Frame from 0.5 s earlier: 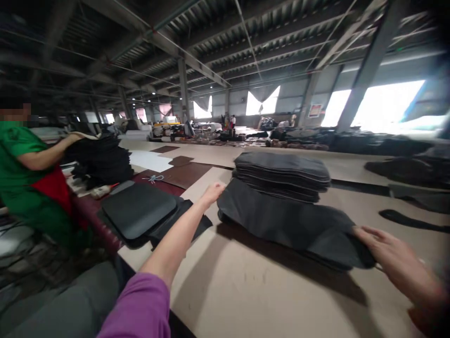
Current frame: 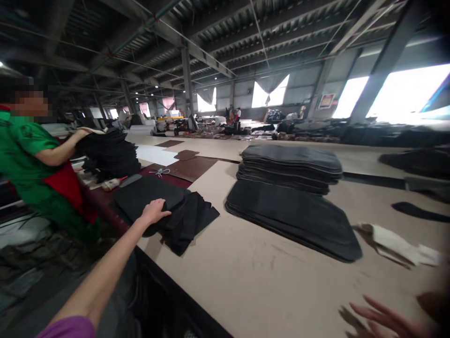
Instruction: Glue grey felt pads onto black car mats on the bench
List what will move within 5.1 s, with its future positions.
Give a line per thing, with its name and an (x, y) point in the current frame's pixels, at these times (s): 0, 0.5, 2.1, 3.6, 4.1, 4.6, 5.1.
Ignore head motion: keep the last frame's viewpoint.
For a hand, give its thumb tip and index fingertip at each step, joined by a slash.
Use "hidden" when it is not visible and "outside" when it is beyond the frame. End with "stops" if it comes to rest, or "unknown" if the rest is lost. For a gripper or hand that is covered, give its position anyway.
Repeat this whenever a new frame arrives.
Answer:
plain black car mat: (148, 195) (141, 195) (288, 318) stops
amber glue bottle with green nozzle: outside outside hidden (232, 274) (243, 248) (266, 243) outside
left hand: (171, 210)/(168, 203) (172, 182)/(171, 182) (258, 302)/(266, 276) (266, 331)/(271, 302) (274, 330)/(270, 294) (276, 331)/(274, 294) (273, 329)/(278, 299)

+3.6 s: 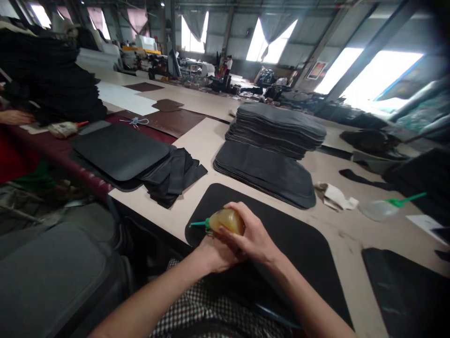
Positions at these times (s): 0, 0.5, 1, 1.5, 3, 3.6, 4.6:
amber glue bottle with green nozzle: (225, 223) (234, 201) (255, 196) (365, 251) outside (254, 272) (403, 280)
left hand: (244, 257)/(249, 238) (254, 257)/(252, 234) (254, 257)/(255, 233) (250, 256)/(256, 236) (250, 254)/(254, 234) (187, 201)/(196, 191) (187, 203)/(190, 195)
right hand: (221, 228)/(223, 210) (232, 204)/(235, 190) (254, 201)/(255, 187) (363, 258)/(367, 237) outside (249, 280)/(255, 257) (416, 292)/(391, 268)

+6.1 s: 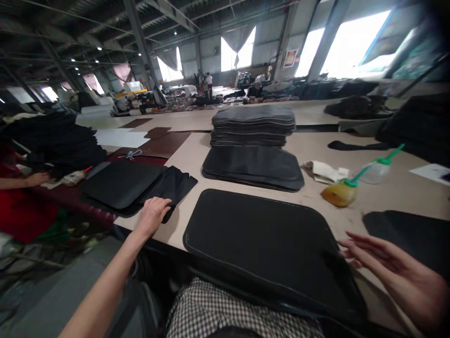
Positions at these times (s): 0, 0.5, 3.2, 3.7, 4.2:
grey felt pad: (77, 296) (77, 296) hidden hidden (246, 241)
left hand: (172, 207)/(173, 202) (103, 259)/(103, 255) unknown
right hand: (349, 247)/(345, 237) (252, 311)/(242, 295) unknown

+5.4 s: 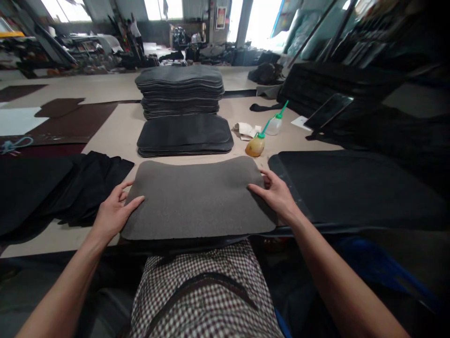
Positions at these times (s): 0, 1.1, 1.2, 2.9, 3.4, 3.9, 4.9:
left hand: (143, 198)/(132, 182) (145, 203)/(136, 187) (145, 204)/(138, 188) (148, 200)/(143, 186) (146, 200)/(143, 185) (147, 201)/(143, 186) (181, 204)/(178, 181)
right hand: (250, 185)/(254, 170) (241, 192)/(246, 176) (241, 193)/(245, 176) (243, 185)/(246, 174) (249, 196)/(252, 178) unknown

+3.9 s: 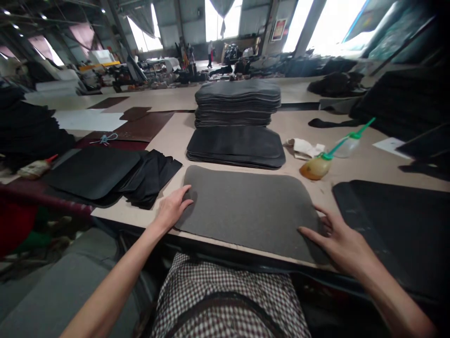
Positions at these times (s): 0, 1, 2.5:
left hand: (191, 201)/(191, 186) (225, 212)/(225, 189) (208, 198)/(212, 184)

